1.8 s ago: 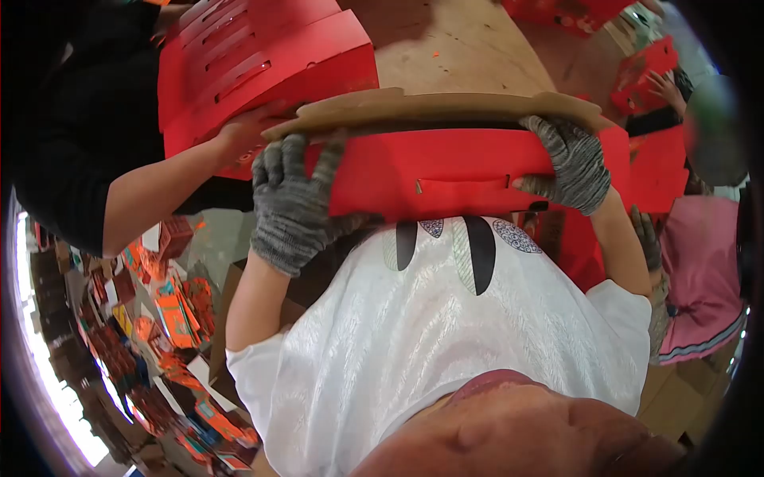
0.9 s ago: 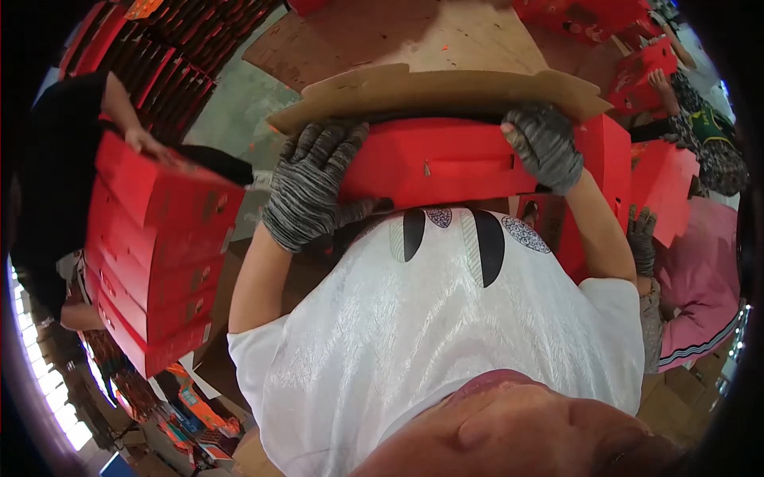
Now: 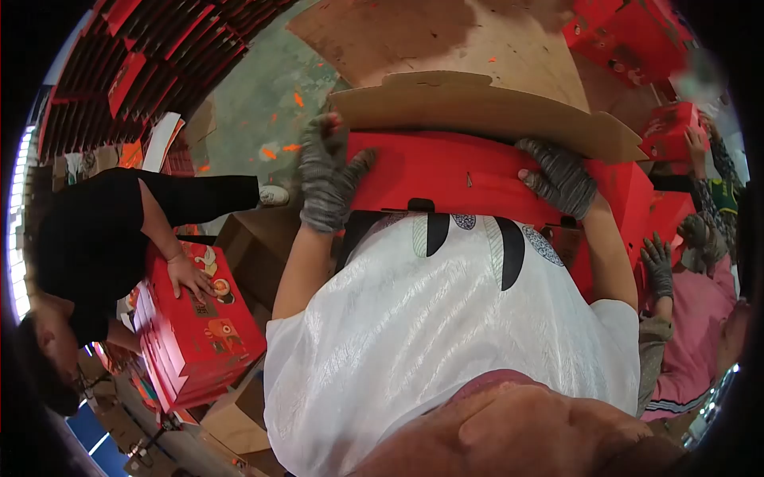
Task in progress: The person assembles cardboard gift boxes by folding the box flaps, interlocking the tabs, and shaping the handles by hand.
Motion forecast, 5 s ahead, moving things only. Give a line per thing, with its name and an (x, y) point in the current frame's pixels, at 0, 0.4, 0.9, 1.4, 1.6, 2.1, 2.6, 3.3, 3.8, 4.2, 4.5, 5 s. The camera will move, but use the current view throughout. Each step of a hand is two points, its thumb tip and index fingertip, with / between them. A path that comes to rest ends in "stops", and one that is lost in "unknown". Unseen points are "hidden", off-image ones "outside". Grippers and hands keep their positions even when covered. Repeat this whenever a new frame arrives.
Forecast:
red cardboard gift box with handle: (460, 167) (451, 170) (466, 168) (465, 175) (469, 167) (472, 163) (464, 156) outside outside outside outside outside
left hand: (367, 149)/(340, 116) (375, 146)/(367, 118) (321, 138)/(319, 117) (327, 140)/(329, 122) (331, 138)/(332, 118) (331, 134)/(330, 113) (344, 184)/(324, 154) outside outside outside outside outside
right hand: (517, 171)/(519, 140) (503, 172)/(512, 147) (559, 165)/(565, 151) (582, 166)/(587, 152) (590, 168)/(603, 148) (586, 156)/(598, 149) (585, 154)/(587, 140) (510, 24)/(521, 20) outside outside (402, 1)/outside outside

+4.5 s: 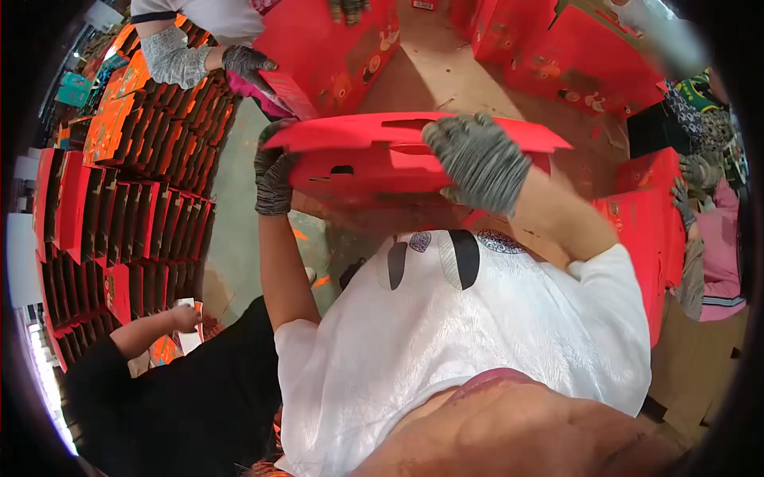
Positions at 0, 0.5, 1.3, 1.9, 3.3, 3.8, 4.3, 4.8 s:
red cardboard gift box with handle: (406, 165) (426, 180) (422, 167) (438, 176) (410, 157) (394, 148) (370, 157) (383, 153)
left hand: (299, 147)/(287, 124) (420, 177)/(442, 109) (486, 178)/(488, 111) (494, 163)/(496, 113) (491, 176)/(519, 141) (467, 170)/(489, 132) (438, 183)/(464, 129) (424, 179)/(472, 131)
right hand: (447, 173)/(431, 138) (449, 177)/(442, 152) (525, 165)/(566, 126) (532, 151)/(550, 112) (532, 153)/(531, 126) (498, 129)/(494, 107) (478, 189)/(468, 169) (515, 185)/(495, 197)

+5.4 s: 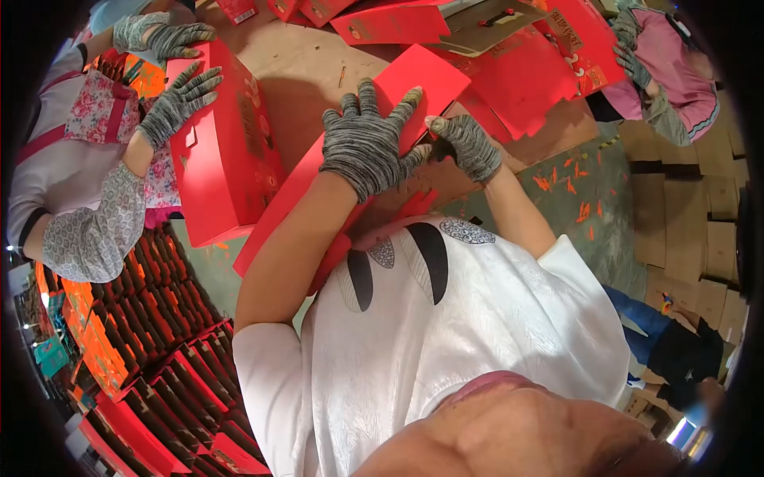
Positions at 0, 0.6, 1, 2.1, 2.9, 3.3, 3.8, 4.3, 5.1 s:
red cardboard gift box with handle: (358, 167) (363, 164) (363, 163) (352, 159) (343, 199) (347, 199) (347, 194) (352, 209) (363, 187)
left hand: (416, 144)/(414, 84) (417, 134)/(417, 88) (417, 144)/(415, 89) (349, 259)/(308, 174) (309, 282)/(298, 219) (305, 281)/(299, 214) (312, 285)/(302, 215) (192, 307)/(181, 265) (337, 276)/(340, 222)
right hand: (430, 114)/(424, 136) (436, 113)/(435, 138) (427, 126)/(429, 149) (426, 103)/(415, 83) (379, 279)/(362, 251) (349, 263)/(338, 263) (331, 258)/(336, 268) (362, 251)/(364, 238) (367, 226)/(373, 231)

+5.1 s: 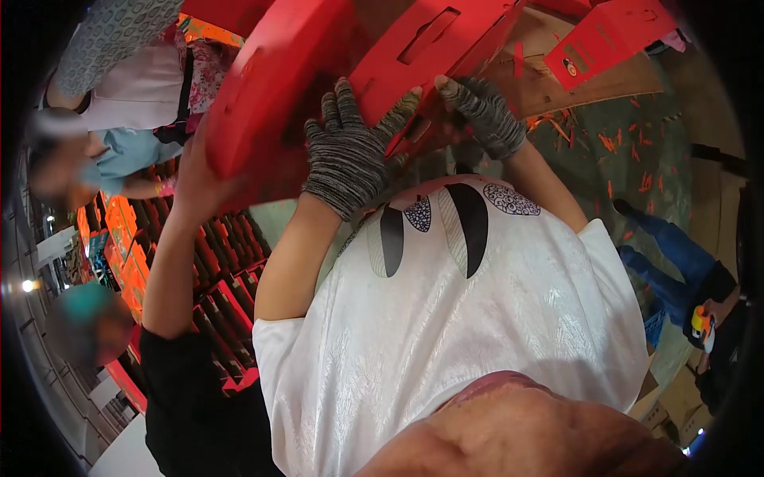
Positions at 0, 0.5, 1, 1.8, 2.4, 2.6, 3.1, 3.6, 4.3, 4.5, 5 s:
red cardboard gift box with handle: (432, 54) (429, 55) (431, 56) (433, 52) (317, 52) (326, 46) (327, 36) (338, 51) (319, 93) (302, 88) (331, 68)
left hand: (401, 154)/(407, 89) (398, 159)/(401, 85) (397, 139)/(384, 78) (411, 133)/(372, 70) (342, 100)/(284, 77) (344, 104)/(292, 75) (340, 101)/(288, 70) (349, 91)/(295, 66) (327, 86)/(297, 74) (339, 78)/(318, 69) (337, 74)/(318, 67)
right hand: (437, 84)/(442, 103) (403, 122)/(409, 128) (409, 140)/(397, 127) (454, 103)/(441, 101) (380, 118)/(369, 98) (461, 90)/(455, 82) (584, 6)/(577, 9) outside (298, 37)/(296, 40) (287, 42)/(287, 43) (302, 11)/(300, 12)

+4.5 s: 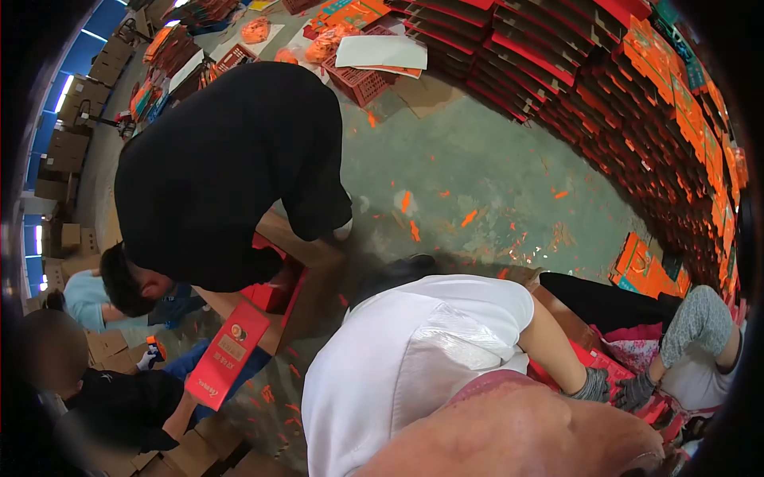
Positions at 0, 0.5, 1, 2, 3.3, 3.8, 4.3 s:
red cardboard gift box with handle: (585, 370) (570, 389) (585, 400) stops
left hand: (563, 411)/(577, 406) (565, 408)/(577, 403) (473, 453)/(525, 452) (499, 408)/(537, 393) (536, 397)/(546, 380) (495, 443)/(546, 459) (495, 436)/(538, 439)
right hand: (600, 395)/(601, 390) (594, 423)/(596, 418) outside outside outside outside outside

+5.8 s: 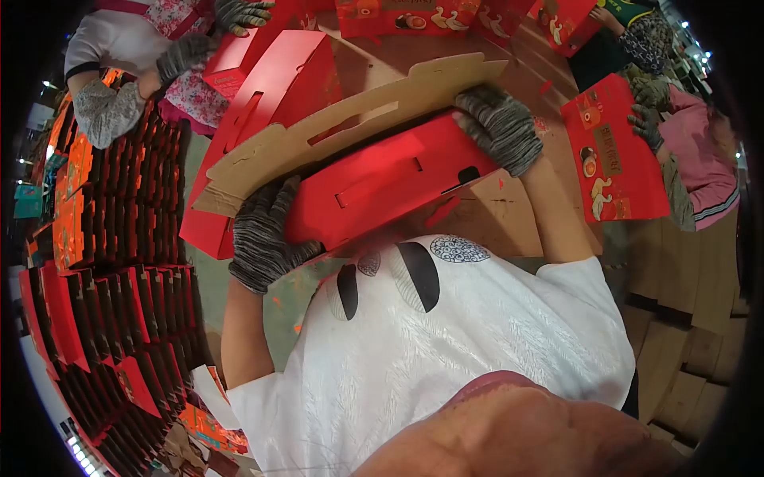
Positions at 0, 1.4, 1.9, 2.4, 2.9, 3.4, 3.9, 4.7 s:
red cardboard gift box with handle: (376, 179) (352, 203) (385, 198) (395, 202) (400, 189) (398, 185) (399, 187) (404, 186)
left hand: (315, 244)/(293, 175) (267, 236)/(239, 222) (350, 249)/(353, 161) (431, 163)/(449, 123) (442, 182)/(459, 131) (450, 205)/(471, 161) (446, 200)/(473, 163) (444, 197)/(467, 155)
right hand: (458, 112)/(460, 96) (430, 206)/(407, 159) (409, 222)/(405, 177) (498, 160)/(491, 137) (482, 163)/(470, 129) (487, 181)/(480, 147) (489, 190)/(483, 153) (489, 170)/(480, 149)

